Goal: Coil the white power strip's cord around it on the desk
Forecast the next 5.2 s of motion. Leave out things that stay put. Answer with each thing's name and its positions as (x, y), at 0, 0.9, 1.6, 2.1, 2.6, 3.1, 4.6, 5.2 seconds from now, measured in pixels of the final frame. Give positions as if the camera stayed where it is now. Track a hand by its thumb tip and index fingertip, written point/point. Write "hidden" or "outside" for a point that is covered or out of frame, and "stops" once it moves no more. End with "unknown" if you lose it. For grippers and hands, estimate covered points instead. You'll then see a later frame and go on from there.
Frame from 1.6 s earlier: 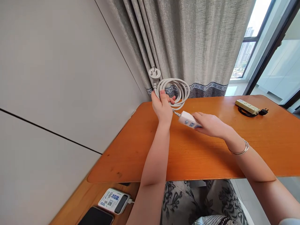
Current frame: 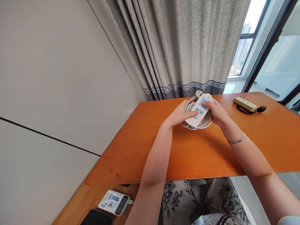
white power strip with blue sockets and white cord: (199, 110) (201, 110) (200, 110) (234, 116) (266, 122) (269, 122) (275, 126) (277, 126)
left hand: (200, 112)/(195, 103) (198, 101)/(193, 101) (196, 101)/(193, 100) (191, 99)/(190, 97) (198, 106)/(197, 103) (199, 108)/(197, 104) (206, 117)/(205, 111) (202, 128)/(205, 128)
right hand: (200, 102)/(200, 102) (201, 102)/(200, 96) (200, 101)/(202, 99) (237, 110)/(239, 108) (270, 118)/(269, 116) (270, 118)/(273, 117) (284, 121)/(295, 119) (196, 137)/(194, 136)

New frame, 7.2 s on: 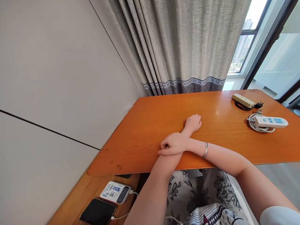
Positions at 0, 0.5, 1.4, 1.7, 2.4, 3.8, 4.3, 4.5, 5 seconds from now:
white power strip with blue sockets and white cord: (271, 122) (271, 122) (271, 122) (271, 122) (269, 122) (236, 114) (250, 116) (259, 118) (271, 121)
left hand: (199, 121)/(199, 122) (198, 121)/(199, 122) (197, 120)/(198, 121) (198, 120)/(200, 120) (195, 119)/(197, 118) (183, 116)/(177, 108) (175, 113)/(172, 112) (160, 105)/(163, 108) (123, 112)/(121, 111)
right hand: (158, 155)/(168, 151) (157, 154)/(168, 150) (160, 150)/(170, 148) (186, 144)/(186, 144) (265, 125)/(266, 117) (232, 116)/(231, 111) unknown

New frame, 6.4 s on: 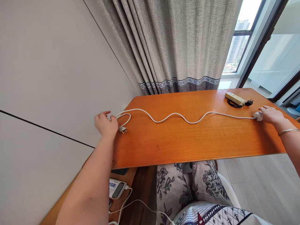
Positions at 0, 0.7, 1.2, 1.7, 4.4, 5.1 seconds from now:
yellow power strip with black cord: (235, 98) (233, 97) (235, 98) (218, 90) (270, 120) (271, 121)
right hand: (262, 114)/(257, 112) (233, 99)/(240, 96) (232, 103)/(239, 102) (221, 91)/(219, 93) (264, 113)/(276, 109) (193, 129)/(189, 123)

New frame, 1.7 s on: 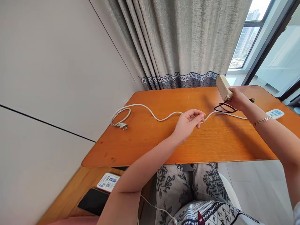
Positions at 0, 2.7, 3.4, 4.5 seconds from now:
white power strip with blue sockets and white cord: (274, 114) (274, 114) (276, 117) (234, 128)
yellow power strip with black cord: (224, 88) (283, 124) (283, 125) (246, 142)
left hand: (206, 114)/(203, 117) (141, 118)/(143, 112) (171, 125)/(173, 115) (182, 93)/(179, 97)
right hand: (228, 88)/(225, 91) (273, 115)/(287, 111) (195, 128)/(192, 122) unknown

